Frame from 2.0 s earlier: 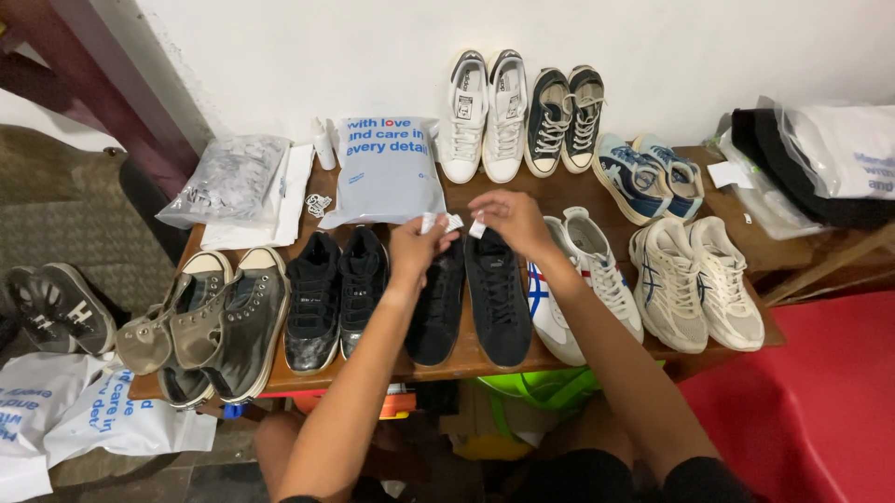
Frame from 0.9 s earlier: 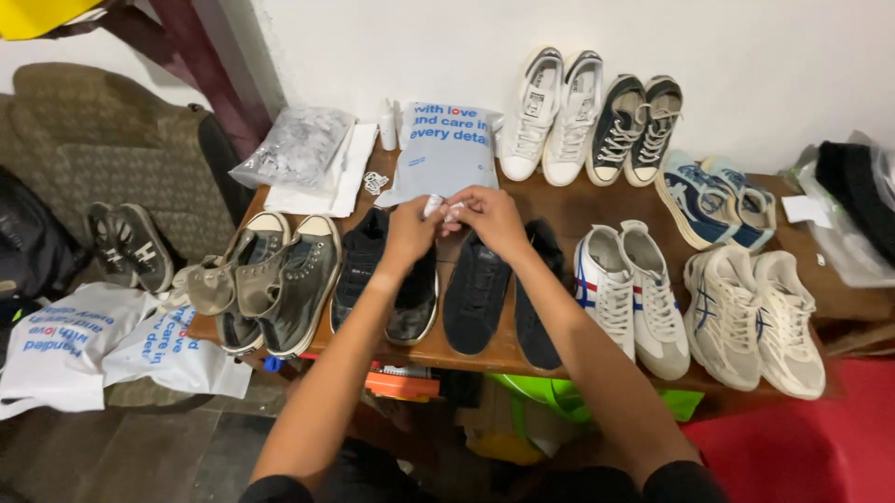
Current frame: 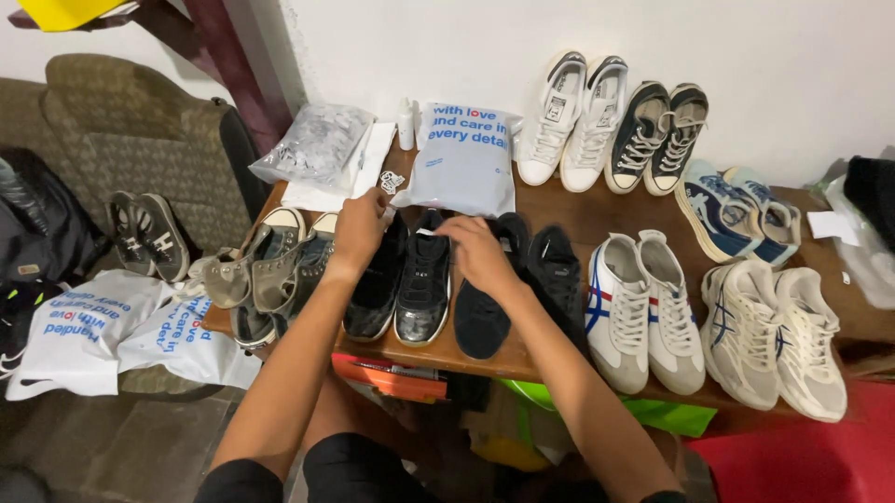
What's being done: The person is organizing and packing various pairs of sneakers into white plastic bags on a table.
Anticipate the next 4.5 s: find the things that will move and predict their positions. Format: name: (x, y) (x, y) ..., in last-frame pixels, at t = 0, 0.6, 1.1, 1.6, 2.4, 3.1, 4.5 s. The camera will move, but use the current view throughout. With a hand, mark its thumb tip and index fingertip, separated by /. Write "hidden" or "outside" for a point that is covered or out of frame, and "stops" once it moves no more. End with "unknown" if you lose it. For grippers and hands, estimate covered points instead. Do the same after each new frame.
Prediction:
left hand: (391, 219)/(385, 209) (385, 218)/(384, 220) (405, 235)/(402, 230) (409, 236)/(394, 240) (409, 236)/(397, 238) (441, 284)/(390, 235) (518, 334)/(494, 275)
right hand: (460, 239)/(434, 233) (442, 225)/(439, 228) (430, 257)/(421, 248) (422, 258)/(427, 250) (423, 258)/(424, 247) (472, 282)/(488, 250) (545, 256)/(544, 261)

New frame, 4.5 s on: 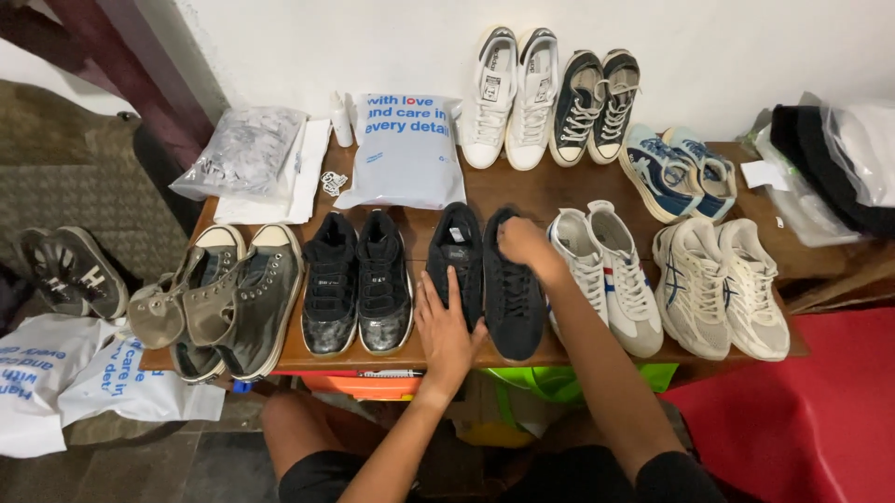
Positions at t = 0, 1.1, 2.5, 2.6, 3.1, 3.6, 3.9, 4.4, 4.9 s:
small white spray bottle: (341, 123) (341, 123) (341, 123) (341, 123) (341, 123) (339, 120) (331, 107) (344, 173) (398, 215)
left hand: (480, 322)/(448, 267) (479, 324)/(449, 270) (428, 306)/(418, 275) (385, 291)/(353, 262) (386, 284)/(320, 257) (392, 285)/(328, 263) (391, 286)/(328, 262) (383, 289)/(320, 259) (405, 318)/(364, 278)
right hand: (499, 239)/(500, 244) (541, 241)/(542, 236) (508, 219)/(501, 209) (504, 204)/(495, 192) (353, 135)/(358, 100) (332, 116)/(343, 105) (324, 93)/(339, 61) (333, 189)/(314, 145) (392, 228)/(374, 202)

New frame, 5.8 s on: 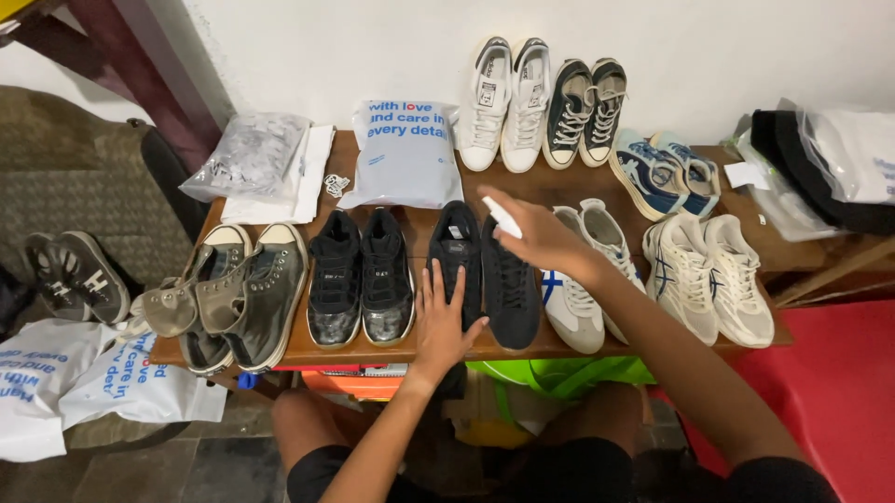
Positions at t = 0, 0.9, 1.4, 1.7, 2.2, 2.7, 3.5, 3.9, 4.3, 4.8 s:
small white spray bottle: (503, 218) (647, 215) (725, 213) (740, 239) (766, 236) (573, 133) (342, 127) stops
left hand: (487, 317)/(462, 267) (538, 336)/(517, 281) (538, 356)/(541, 299) (536, 352)/(541, 298) (520, 320)/(526, 297) (440, 289)/(391, 241) (442, 282)/(388, 237) (442, 280)/(389, 236) (441, 280)/(390, 237) (436, 285)/(390, 240)
right hand: (492, 229)/(479, 186) (612, 246)/(620, 187) (697, 224)/(728, 175) (722, 249)/(744, 210) (750, 248)/(783, 210) (560, 126)/(582, 107) (336, 125)/(345, 111) (342, 129)/(346, 107) (330, 104)/(332, 84) (400, 173)/(394, 163)

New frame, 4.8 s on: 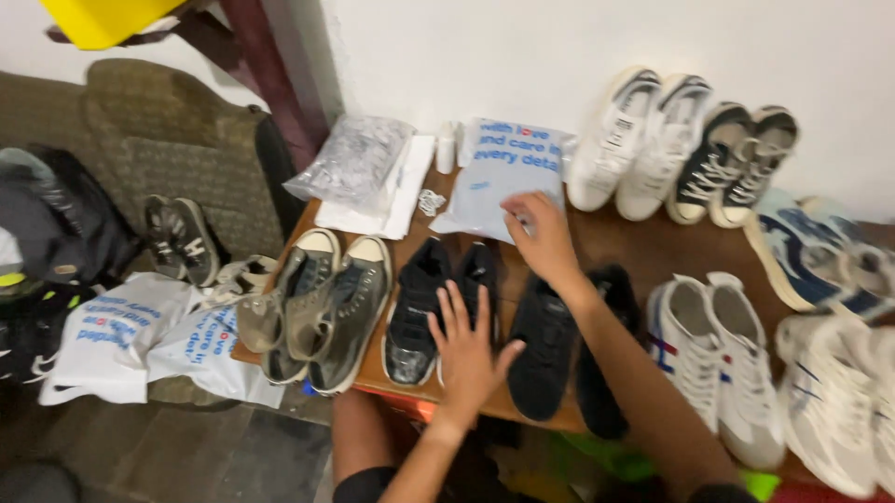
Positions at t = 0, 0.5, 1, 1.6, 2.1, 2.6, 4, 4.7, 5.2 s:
small white silica gel packets: hidden hidden hidden hidden hidden hidden (362, 155) (850, 232) (879, 245)
left hand: (524, 346)/(483, 288) (579, 405)/(548, 337) (570, 379)/(543, 318) (569, 379)/(545, 318) (526, 377)/(536, 362) (453, 318)/(420, 284) (457, 320)/(424, 286) (470, 339)/(444, 310) (478, 342)/(453, 311)
right hand: (507, 216)/(503, 204) (666, 408)/(688, 387) (646, 415)/(677, 386) (654, 417)/(682, 386) (680, 407)/(699, 385) (361, 196)/(350, 187) (359, 149)/(356, 145) (864, 222)/(859, 233) outside/(889, 241)

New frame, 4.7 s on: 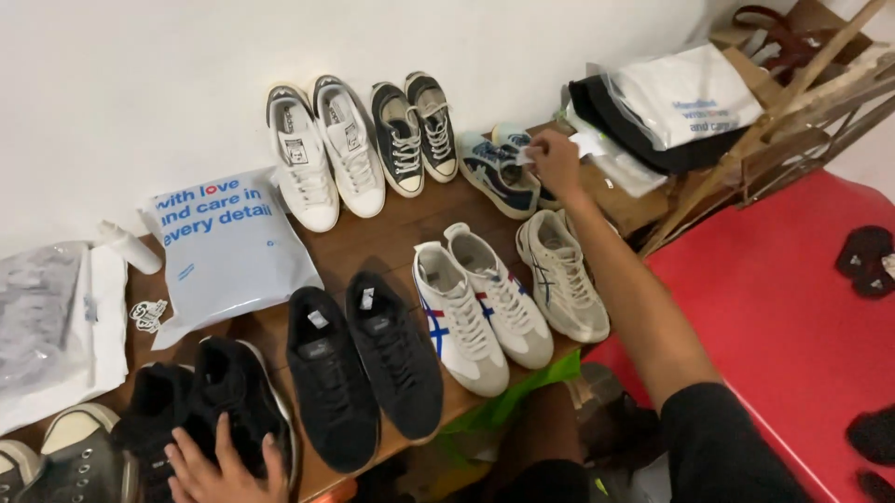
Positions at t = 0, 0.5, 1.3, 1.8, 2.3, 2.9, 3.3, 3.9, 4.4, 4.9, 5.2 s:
small white spray bottle: (133, 249) (133, 249) (133, 249) (166, 239) (313, 192) (548, 170) (568, 158) (216, 209) (148, 255) (166, 253) (161, 247)
small white silica gel packets: (524, 155) (554, 152) hidden hidden hidden hidden hidden hidden hidden hidden hidden
left hand: (267, 433)/(224, 421) (279, 428)/(238, 414) (279, 433)/(237, 408) (287, 428)/(251, 402) (284, 433)/(242, 408) (278, 429)/(237, 412) (284, 432)/(241, 409) (287, 431)/(244, 405) (285, 431)/(249, 404) (282, 431)/(249, 405) (280, 432)/(242, 404)
right hand: (528, 144)/(529, 153) (565, 147)/(557, 147) (287, 159)/(265, 148) (154, 239)/(157, 200) (304, 174)/(299, 135) (536, 176)/(537, 156) (562, 162)/(565, 142) (191, 217)/(192, 170) (136, 256)/(111, 225) (146, 256)/(127, 210) (166, 248)/(157, 206)

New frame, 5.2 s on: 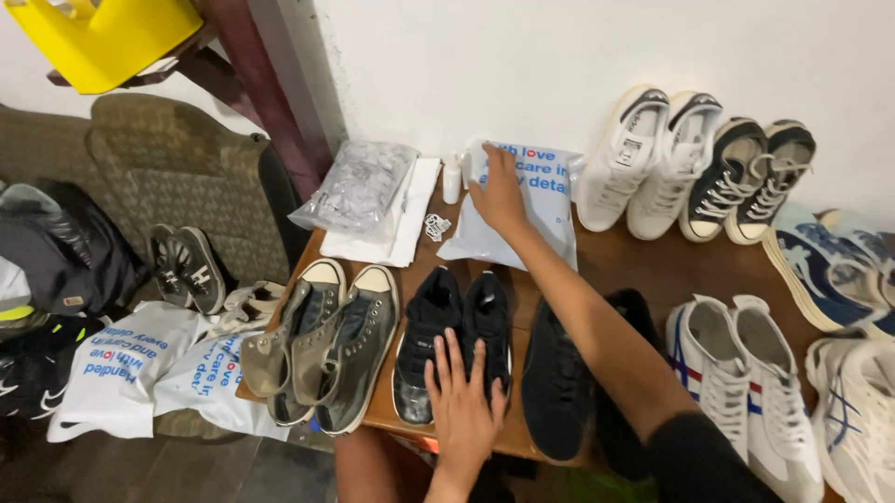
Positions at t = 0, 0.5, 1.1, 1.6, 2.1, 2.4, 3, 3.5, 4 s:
flat white plastic bag: (406, 215) (406, 215) (406, 215) (410, 207) (412, 207) (411, 207) (408, 191) stops
left hand: (498, 380)/(481, 339) (432, 233)/(430, 236) (397, 232)/(402, 234) (398, 225)/(385, 226) (392, 230)/(388, 224) (385, 219)/(388, 220) (391, 224)/(387, 219) (392, 223)/(386, 215) (387, 216)/(383, 209)
right hand: (473, 181)/(484, 145) (534, 369)/(533, 340) (533, 365)/(531, 337) (531, 367)/(533, 337) (533, 362)/(539, 330) (504, 283)/(503, 269) (393, 210)/(391, 211) (393, 206)/(398, 212) (395, 171)/(394, 174)

